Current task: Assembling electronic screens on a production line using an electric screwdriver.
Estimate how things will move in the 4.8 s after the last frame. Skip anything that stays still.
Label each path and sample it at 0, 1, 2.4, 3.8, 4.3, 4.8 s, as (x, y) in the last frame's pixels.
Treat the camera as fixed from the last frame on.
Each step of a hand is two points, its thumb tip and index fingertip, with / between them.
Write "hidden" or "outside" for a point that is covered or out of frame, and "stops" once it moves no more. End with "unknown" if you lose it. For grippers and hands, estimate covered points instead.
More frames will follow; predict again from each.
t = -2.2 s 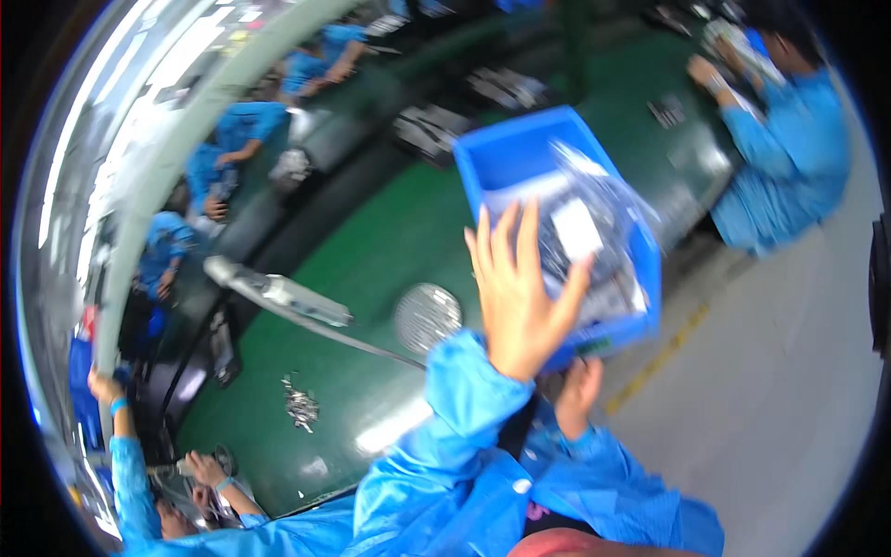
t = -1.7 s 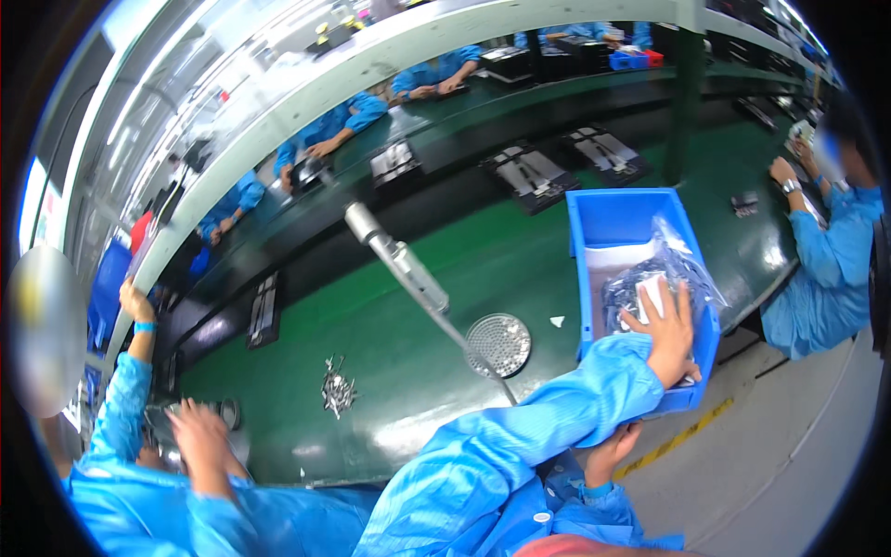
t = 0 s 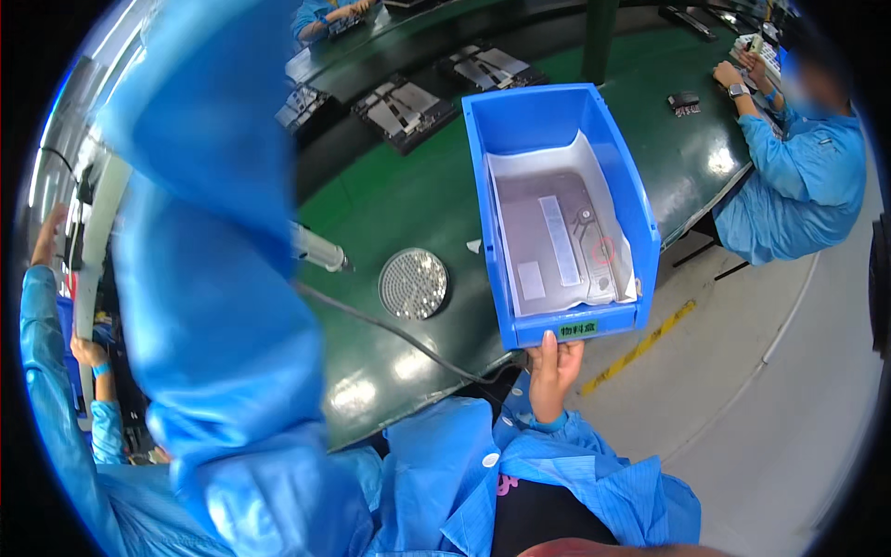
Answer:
blue plastic parts bin: (560, 216) outside outside hidden outside hidden
white electric screwdriver: (315, 248) (315, 248) (315, 248) (315, 248) (325, 207) (354, 175)
right hand: (549, 336)/(558, 324) (480, 341)/(524, 289) unknown

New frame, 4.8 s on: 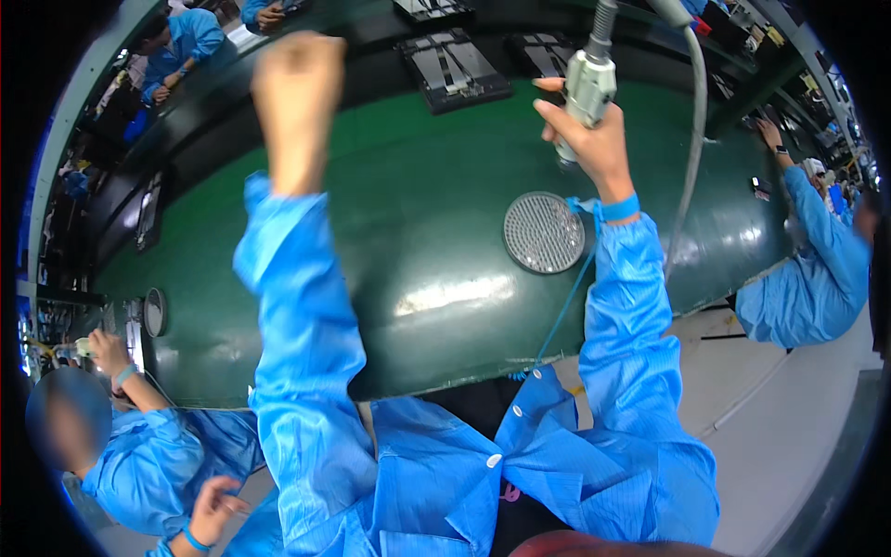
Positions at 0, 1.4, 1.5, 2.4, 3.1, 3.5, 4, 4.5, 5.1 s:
white electric screwdriver: (586, 97) (549, 109) (547, 107) (451, 160) hidden hidden hidden hidden hidden
black and silver tablet screen assembly: hidden (422, 296) (420, 297) (427, 298) (432, 299) (448, 303) (466, 304) (470, 305) (477, 308)
small flex cable strip: hidden hidden hidden (340, 199) (366, 217) (387, 223) (403, 214) (402, 210) hidden
left hand: (324, 34)/(324, 45) (414, 335)/(370, 294) (407, 336)/(369, 297) (325, 196)/(328, 180) (355, 216)/(356, 204) (371, 233)/(371, 224) (386, 223)/(386, 209) stops
right hand: (535, 106)/(540, 85) (509, 110)/(505, 94) (507, 115)/(498, 98) (415, 118)/(416, 118) (306, 152)/(316, 152) (398, 137)/(390, 145) (321, 151)/(321, 159) (323, 147)/(322, 158) (327, 155)/(333, 175)

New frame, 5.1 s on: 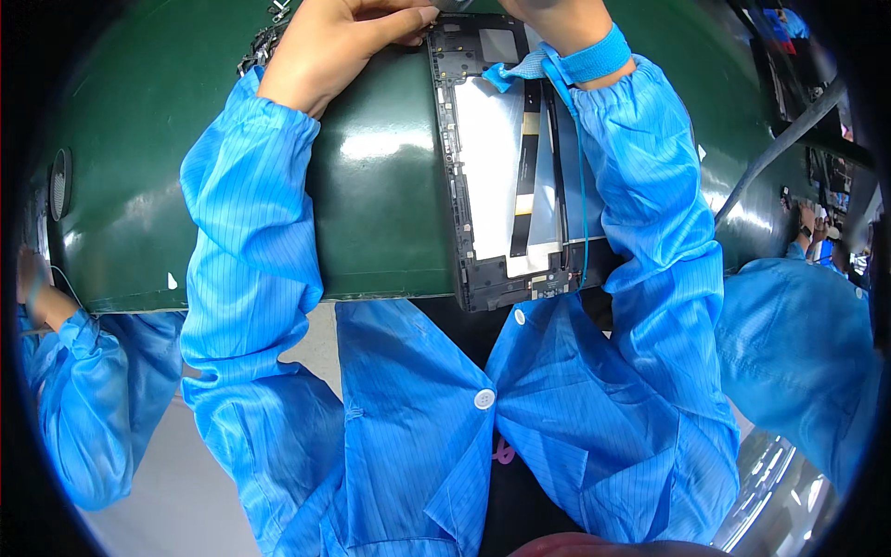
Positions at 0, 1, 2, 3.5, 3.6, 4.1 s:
black and silver tablet screen assembly: (518, 164) (467, 173) (486, 170) (505, 161) stops
left hand: (418, 16)/(422, 9) (387, 33)/(376, 31) (454, 40)/outside (435, 19)/outside (437, 19)/outside (433, 9)/outside

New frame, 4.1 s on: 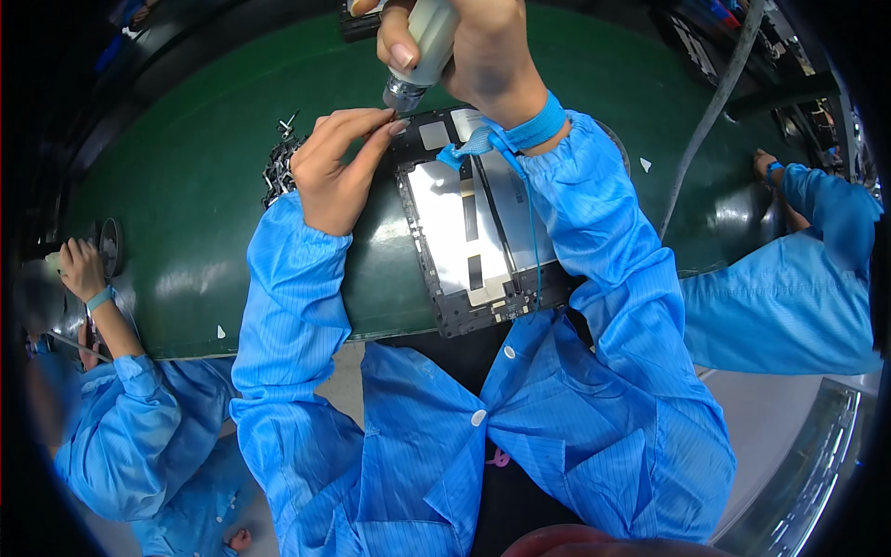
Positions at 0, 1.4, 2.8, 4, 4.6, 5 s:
white electric screwdriver: (427, 39) (394, 103) hidden (455, 28) (621, 34) (608, 33)
black and silver tablet screen assembly: (477, 223) (473, 219) (447, 223) (464, 213) outside outside
black and silver tablet screen assembly: hidden hidden hidden (275, 45) (275, 45) (242, 76)
left hand: (388, 127)/(384, 112) (384, 127)/(386, 127) (388, 124)/(392, 130) (487, 316)/(463, 252) (427, 58)/(403, 33) (212, 75)/(188, 98)
right hand: outside (361, 26)/(348, 61) (360, 29)/(350, 54) (401, 1)/outside (577, 28)/(557, 17) (570, 40)/(565, 31)

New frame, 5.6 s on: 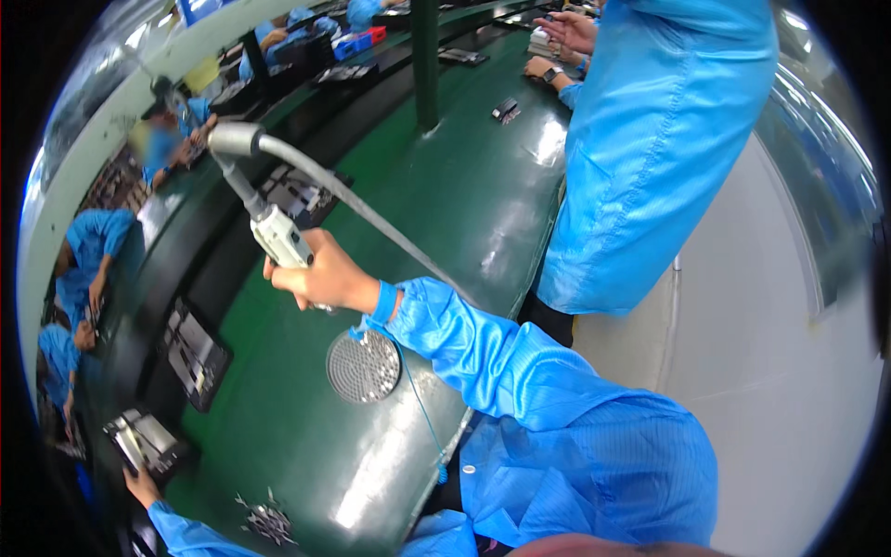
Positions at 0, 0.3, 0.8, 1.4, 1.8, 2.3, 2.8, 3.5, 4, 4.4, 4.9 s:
white electric screwdriver: (285, 244) (316, 231) (318, 238) (324, 305) (342, 317) (330, 340) (328, 343) (329, 340) (321, 326) (255, 419) (256, 430)
black and silver tablet screen assembly: (143, 441) (222, 441) (356, 439) (356, 439) (356, 439) (356, 439) (356, 439) (356, 439) (356, 439) (360, 440) (366, 432)
small flex cable strip: hidden hidden hidden (227, 500) (238, 390) (244, 406) (244, 405) (239, 419) (244, 415) (275, 415) (280, 410)
left hand: (142, 442)/(125, 439) (237, 495)/(212, 486) (331, 496)/(311, 490) (228, 505)/(223, 505) (232, 400)/(233, 391) (244, 415)/(242, 408) (247, 418)/(244, 413) (240, 434)/(238, 428) (245, 435)/(242, 426) (269, 428)/(271, 419) (276, 427)/(275, 418)
right hand: (287, 267)/(286, 268) (296, 254)/(289, 255) (295, 253)/(287, 257) (284, 287)/(278, 290) (306, 304)/(302, 313) (294, 328)/(292, 335) (291, 326)/(291, 336) (290, 327)/(292, 333) (285, 319)/(277, 319) (189, 398)/(194, 401) (194, 403)/(202, 411)

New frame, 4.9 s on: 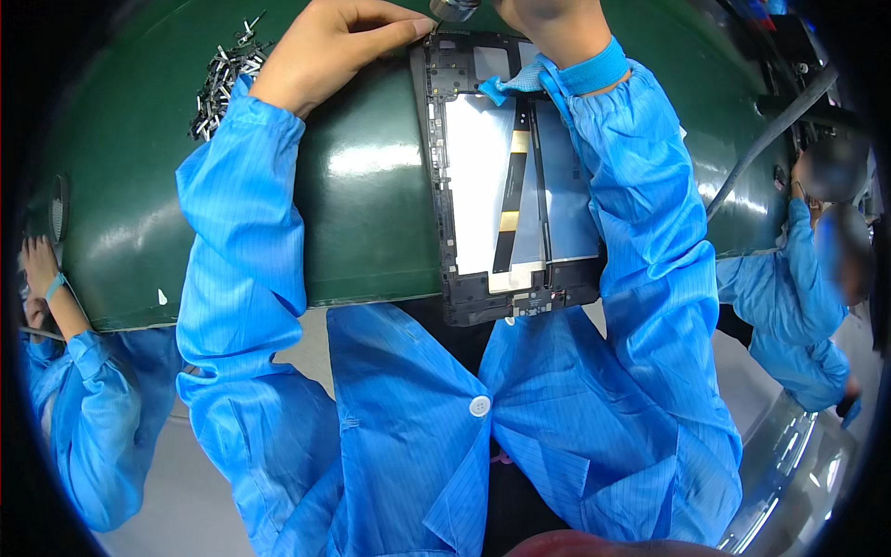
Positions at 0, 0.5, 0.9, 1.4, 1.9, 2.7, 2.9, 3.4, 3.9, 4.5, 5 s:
white electric screwdriver: (454, 7) (447, 19) (434, 24) (441, 21) (444, 25) (440, 19) (439, 18) (437, 14) outside (792, 77) (767, 61)
right hand: outside outside outside outside outside outside outside outside outside (764, 37)/(756, 38) (739, 35)/(738, 31)

